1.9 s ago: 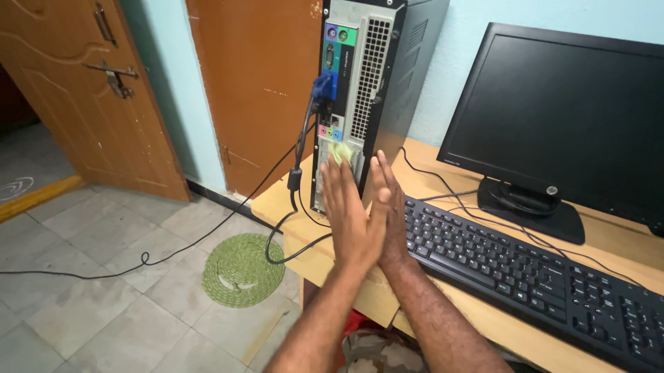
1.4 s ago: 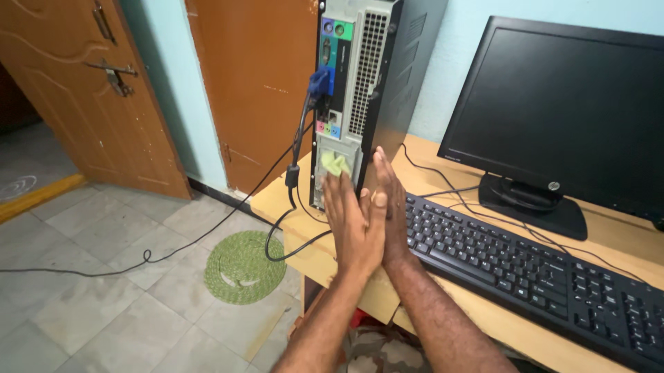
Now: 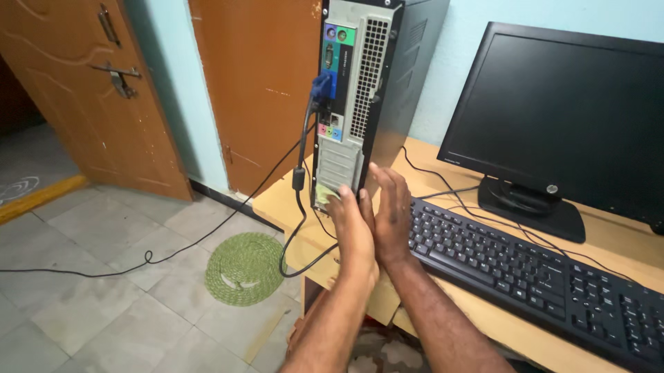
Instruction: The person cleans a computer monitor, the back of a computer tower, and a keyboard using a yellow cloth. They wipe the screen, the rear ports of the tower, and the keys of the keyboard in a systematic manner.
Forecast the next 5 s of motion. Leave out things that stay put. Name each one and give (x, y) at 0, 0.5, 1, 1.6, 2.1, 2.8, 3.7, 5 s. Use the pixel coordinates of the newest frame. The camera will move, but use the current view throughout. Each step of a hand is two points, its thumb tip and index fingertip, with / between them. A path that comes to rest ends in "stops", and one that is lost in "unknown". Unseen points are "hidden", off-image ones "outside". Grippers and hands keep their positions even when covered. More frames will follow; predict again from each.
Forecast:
small yellow-green cloth: (325, 194) (319, 200) (323, 207) (309, 202) (345, 211) (375, 153) (450, 237) (428, 211)
left hand: (339, 187)/(334, 190) (352, 222)/(327, 207) (376, 244)/(339, 213) (375, 259)/(347, 224) (372, 256)/(349, 220) (371, 194)/(304, 155) (387, 210)/(384, 192) (407, 172)/(408, 178)
right hand: (362, 190)/(375, 163) (352, 225)/(329, 209) (363, 251)/(327, 221) (365, 242)/(322, 213) (375, 227)/(364, 217) (369, 177)/(374, 170) (450, 230)/(446, 218) (433, 242)/(426, 219)

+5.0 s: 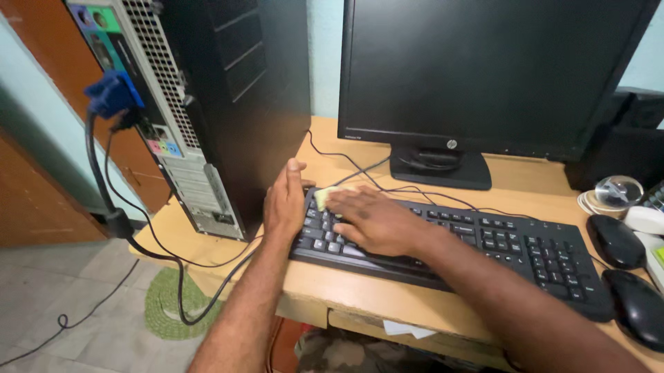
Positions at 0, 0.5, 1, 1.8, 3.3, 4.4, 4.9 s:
small yellow-green cloth: (327, 197) (311, 204) (298, 228) (315, 236) (377, 243) (365, 218) (359, 216)
left hand: (292, 161)/(303, 163) (261, 159)/(295, 158) (258, 157)/(300, 162) (264, 158)/(306, 168) (317, 177)/(316, 183) (333, 208)/(343, 215) (328, 206)/(339, 212)
right hand: (337, 230)/(329, 204) (313, 239)/(302, 211) (313, 267)/(295, 242) (326, 257)/(314, 251) (387, 230)/(383, 221) (396, 232)/(400, 222) (397, 217)/(385, 210)

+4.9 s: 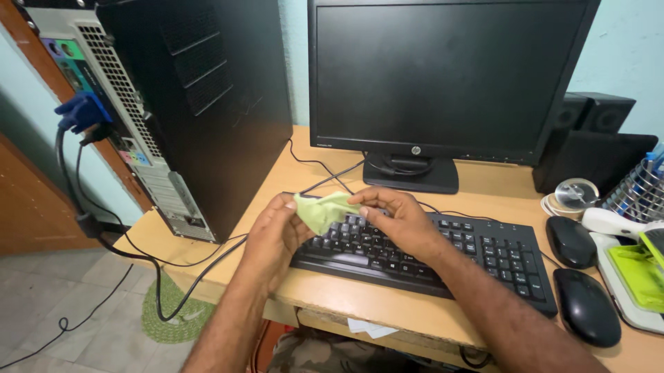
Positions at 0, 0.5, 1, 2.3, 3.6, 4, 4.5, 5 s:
small yellow-green cloth: (323, 210) (339, 222) (342, 215) (341, 214) (398, 246) (387, 254) (445, 233) (444, 244)
left hand: (292, 201)/(303, 206) (352, 251)/(327, 203) (384, 281)/(357, 219) (374, 241)/(331, 208) (342, 228)/(341, 216) (345, 234)/(340, 217) (398, 272)/(385, 223) (405, 285)/(403, 224)
right hand: (360, 212)/(350, 206) (372, 211)/(363, 206) (369, 207)/(365, 201) (388, 202)/(377, 193) (390, 278)/(382, 266) (384, 282)/(372, 265) (466, 233)/(461, 226) (453, 260)/(450, 255)

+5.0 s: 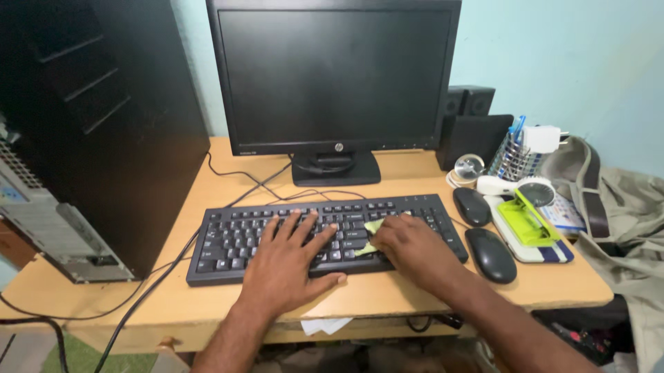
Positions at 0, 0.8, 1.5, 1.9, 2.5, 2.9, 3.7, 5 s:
small yellow-green cloth: (371, 234) (356, 199) (378, 212) (381, 204) (404, 236) (390, 226) (398, 225) (381, 234)
left hand: (343, 280)/(332, 223) (345, 278)/(333, 226) (374, 272)/(342, 212) (382, 274)/(347, 208) (385, 280)/(352, 209) stops
right hand: (381, 246)/(378, 243) (370, 200)/(366, 196) (390, 215)/(388, 207) (398, 209)/(391, 208) (422, 252)/(413, 242) (404, 247)/(395, 243) (409, 231)/(396, 214) (389, 253)/(386, 241)

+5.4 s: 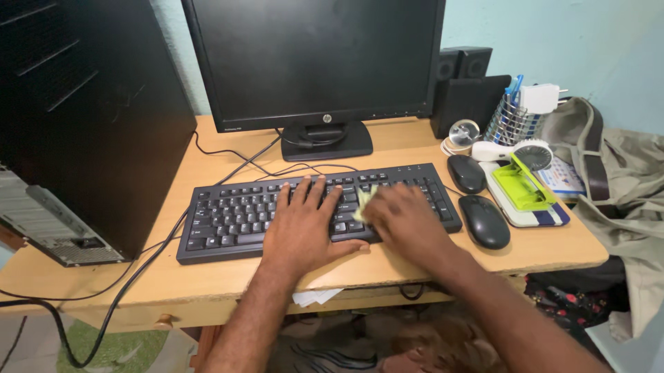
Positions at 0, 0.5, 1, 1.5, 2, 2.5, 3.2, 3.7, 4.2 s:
small yellow-green cloth: (364, 202) (363, 200) (350, 177) (424, 186) (396, 182) (378, 198) (393, 221) (372, 238) (362, 237)
left hand: (369, 252)/(336, 183) (369, 253)/(337, 173) (371, 250)/(332, 169) (373, 251)/(338, 175) (374, 249)/(341, 182) (369, 245)/(341, 181) (366, 245)/(337, 184) (344, 211)/(340, 186) (346, 213)/(340, 180)
right hand: (371, 224)/(367, 216) (368, 216)/(370, 212) (359, 179)/(359, 177) (436, 187)/(434, 180) (390, 216)/(397, 182) (367, 239)/(368, 208) (410, 249)/(392, 233) (387, 247)/(380, 242) (380, 249)/(374, 240)

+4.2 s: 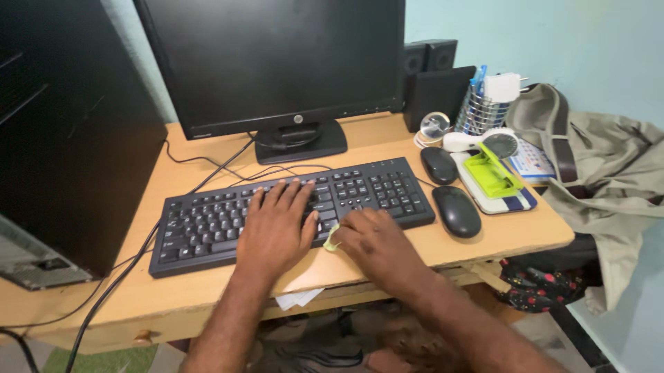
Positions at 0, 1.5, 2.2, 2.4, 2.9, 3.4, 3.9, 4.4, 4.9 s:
small yellow-green cloth: (332, 238) (393, 224) (358, 230) (286, 248) (278, 204) (287, 225) (285, 235) (256, 230) (261, 254)
left hand: (315, 215)/(307, 182) (297, 196)/(273, 176) (281, 196)/(255, 182) (272, 196)/(255, 185) (262, 210)/(256, 205) (260, 218)/(259, 211) (250, 224)/(256, 224) (230, 227)/(219, 208) (312, 312)/(268, 253)
right hand: (351, 249)/(344, 240) (406, 249)/(396, 232) (371, 244)/(377, 231) (302, 257)/(304, 253) (291, 198)/(296, 202) (298, 209)/(276, 180) (295, 216)/(291, 210) (291, 229)/(279, 225) (279, 214)/(275, 198)

